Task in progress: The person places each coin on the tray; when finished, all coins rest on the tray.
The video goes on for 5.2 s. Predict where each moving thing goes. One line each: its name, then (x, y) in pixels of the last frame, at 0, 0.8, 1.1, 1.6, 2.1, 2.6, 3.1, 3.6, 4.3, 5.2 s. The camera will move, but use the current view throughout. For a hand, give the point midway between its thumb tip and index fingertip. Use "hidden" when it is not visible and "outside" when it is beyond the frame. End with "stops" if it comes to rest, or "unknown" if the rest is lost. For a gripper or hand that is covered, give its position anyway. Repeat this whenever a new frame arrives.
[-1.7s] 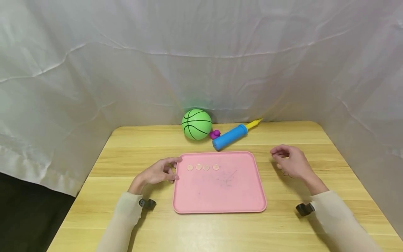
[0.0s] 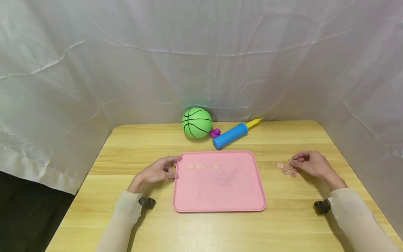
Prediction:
small round coin: (291, 161) (293, 161) (290, 157) (274, 156) (251, 159) (234, 162) (224, 164) stops
right hand: (292, 161) (293, 160) (290, 154) (274, 153) (252, 156) (235, 159) (225, 160) (223, 161) (221, 165) (236, 155)

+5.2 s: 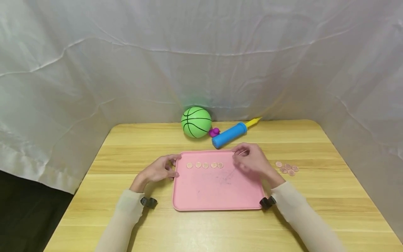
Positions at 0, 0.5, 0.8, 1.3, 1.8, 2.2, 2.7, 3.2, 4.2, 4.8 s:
small round coin: (296, 169) (296, 169) (296, 169) (296, 169) (295, 168) (296, 168) (290, 164) (269, 162) (229, 166) (203, 168)
right hand: (235, 154) (277, 150) (290, 156) (294, 165) (295, 168) (295, 168) (291, 162) (271, 160) (231, 163) (205, 164)

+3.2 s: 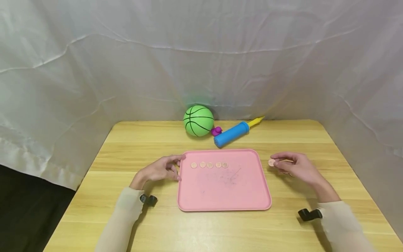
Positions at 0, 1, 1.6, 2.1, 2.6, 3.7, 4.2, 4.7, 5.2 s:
small round coin: (271, 162) (232, 165) (205, 167) (195, 172) stops
right hand: (274, 160) (234, 163) (207, 164) (194, 171) (198, 169) (254, 159) (271, 162) (279, 164) (279, 163)

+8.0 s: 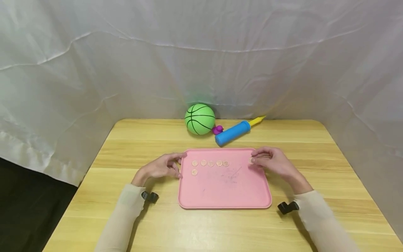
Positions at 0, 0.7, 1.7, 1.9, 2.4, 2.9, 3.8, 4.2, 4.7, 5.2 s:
small round coin: (251, 162) (225, 166) (203, 171) stops
right hand: (253, 158) (226, 162) (202, 168) (203, 168) (209, 164) (221, 160) (254, 156) (273, 156) (284, 162) (287, 165)

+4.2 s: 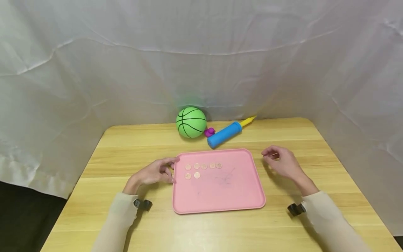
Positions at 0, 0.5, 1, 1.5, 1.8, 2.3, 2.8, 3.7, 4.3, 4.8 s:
small round coin: (282, 165) (282, 165) (282, 165) (282, 165) (283, 163) (283, 163) (283, 162) (268, 159) (248, 164) (229, 170)
right hand: (264, 156) (276, 161) (279, 163) (280, 163) (282, 163) (282, 163) (282, 160) (269, 154) (248, 157) (230, 164)

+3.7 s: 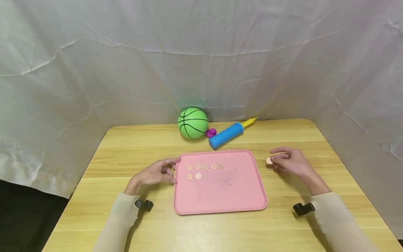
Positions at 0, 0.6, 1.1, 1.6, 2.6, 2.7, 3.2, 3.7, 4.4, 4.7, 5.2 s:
small round coin: (269, 160) (249, 165) (231, 171) (213, 174) (207, 175) stops
right hand: (271, 155) (250, 159) (231, 165) (213, 171) (212, 167) (214, 166) (231, 162) (254, 160) (279, 159) (282, 163) (284, 169)

